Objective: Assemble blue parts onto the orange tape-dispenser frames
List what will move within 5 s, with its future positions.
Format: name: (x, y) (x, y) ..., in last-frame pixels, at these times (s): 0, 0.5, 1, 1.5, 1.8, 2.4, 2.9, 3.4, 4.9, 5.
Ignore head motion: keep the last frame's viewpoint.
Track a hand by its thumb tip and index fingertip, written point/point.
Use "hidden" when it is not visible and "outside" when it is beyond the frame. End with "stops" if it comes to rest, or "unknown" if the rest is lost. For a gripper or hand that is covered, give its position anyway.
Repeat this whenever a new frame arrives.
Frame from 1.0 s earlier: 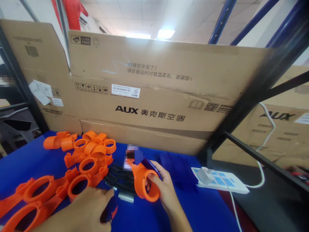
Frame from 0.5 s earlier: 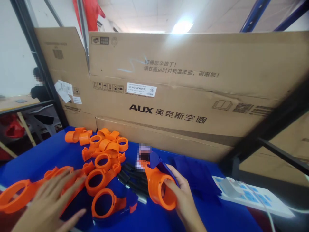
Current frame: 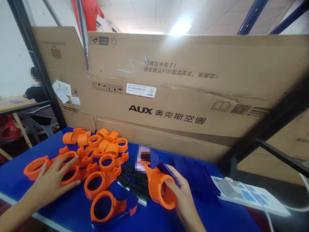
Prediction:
orange tape-dispenser frame: (159, 185) (160, 183) (158, 183) (144, 184) (133, 184) (133, 189) (127, 176) (124, 176) (134, 188) (135, 186)
orange tape-dispenser frame: (40, 167) (46, 157) (46, 157) hidden hidden hidden hidden hidden hidden hidden
orange tape-dispenser frame: (71, 175) (69, 167) (69, 167) (69, 167) (69, 167) (69, 167) hidden hidden hidden hidden
orange tape-dispenser frame: (69, 159) (72, 150) (72, 150) (72, 150) (72, 150) (72, 150) hidden hidden hidden hidden
orange tape-dispenser frame: (98, 182) (98, 183) (94, 177) (91, 175) stops
translucent blue cover plate: (165, 169) (165, 169) (165, 169) (147, 165) (139, 168) (140, 172) (174, 166) (195, 170) stops
small blue side bracket: (154, 159) (154, 158) (152, 157) (151, 151) (146, 157) (147, 160) (135, 147) (138, 151) (148, 165) (148, 162)
black roller: (145, 157) (145, 155) (144, 155) (143, 149) (138, 153) (139, 156) (129, 147) (132, 147) (142, 160) (143, 158)
left hand: (77, 176)/(79, 156) (89, 193)/(102, 176) (90, 179)/(101, 169) (143, 156)/(147, 146) (139, 159)/(141, 156) (139, 159)/(138, 159) (134, 150)/(136, 154) (135, 150)/(134, 152) (142, 158)/(144, 161) (142, 156)/(143, 160)
right hand: (163, 175)/(161, 165) (162, 175)/(160, 164) (162, 174)/(160, 164) (154, 175)/(144, 171) (148, 167)/(143, 175) (148, 167)/(146, 177) (174, 162)/(173, 157) (203, 168)/(205, 165) (148, 172)/(147, 167) (150, 171)/(148, 161)

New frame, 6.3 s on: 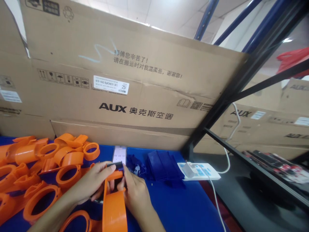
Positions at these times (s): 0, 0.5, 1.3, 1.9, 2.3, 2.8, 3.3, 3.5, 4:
orange tape-dispenser frame: (114, 204) (111, 208) (99, 198) (102, 196) (104, 199) (105, 207) (76, 188) (81, 183) (87, 186)
small blue side bracket: (122, 168) (125, 173) (148, 160) (143, 160) (142, 161) hidden hidden hidden hidden
black roller: (115, 166) (117, 171) (110, 157) (111, 156) (114, 160) (119, 168) (131, 165) (120, 184) (116, 187)
left hand: (116, 165)/(118, 173) (117, 170)/(118, 179) (107, 155)/(108, 161) (107, 156)/(107, 162) (110, 158)/(110, 165) (118, 166)/(119, 169) (91, 146)/(94, 153) (89, 145)/(91, 153) (93, 146)/(95, 162)
right hand: (125, 179)/(120, 163) (127, 178)/(123, 165) (150, 160)/(148, 154) (143, 159)/(142, 157) (143, 161)/(141, 158) (124, 172)/(123, 163) (133, 168)/(132, 163) (117, 185)/(117, 181) (113, 185)/(113, 182)

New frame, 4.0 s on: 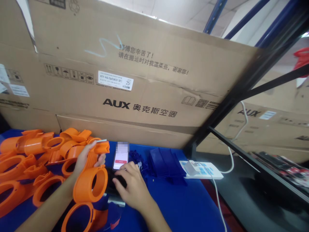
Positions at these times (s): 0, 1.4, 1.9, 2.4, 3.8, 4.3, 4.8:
orange tape-dispenser frame: (91, 178) (93, 197) (81, 177) hidden hidden (43, 156) (43, 156)
orange tape-dispenser frame: (83, 218) (83, 218) (83, 218) (83, 218) (83, 218) (83, 218) outside
thin metal blade: (101, 141) (136, 160) (114, 199) stops
small blue side bracket: hidden hidden hidden hidden (113, 217) (113, 217) outside
left hand: (97, 141)/(99, 156) (106, 154)/(109, 159) (90, 139)/(90, 149) unknown
right hand: (116, 179)/(116, 176) (143, 162)/(143, 167) (122, 197)/(120, 199) (124, 185)/(123, 187) (133, 166)/(130, 158) (134, 166)/(130, 160) (119, 199)/(117, 203)

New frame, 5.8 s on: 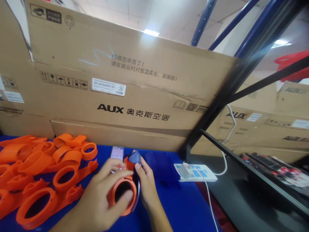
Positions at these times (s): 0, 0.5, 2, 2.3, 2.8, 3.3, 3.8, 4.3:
orange tape-dispenser frame: (124, 190) (112, 200) hidden (96, 191) (106, 201) (111, 206) (113, 206) (113, 204)
translucent blue cover plate: (137, 187) (116, 179) (143, 163) (164, 162) stops
small blue side bracket: (135, 157) (121, 164) hidden (104, 152) (116, 162) (122, 171) (121, 171) (119, 168)
left hand: (126, 185)/(130, 169) (116, 163)/(119, 158) unknown
right hand: (136, 162)/(134, 151) (121, 170)/(119, 168) (147, 161)/(147, 151) (172, 161)/(172, 153) (156, 158)/(153, 154) (122, 176)/(123, 165) (123, 176)/(121, 173) (122, 175)/(120, 170)

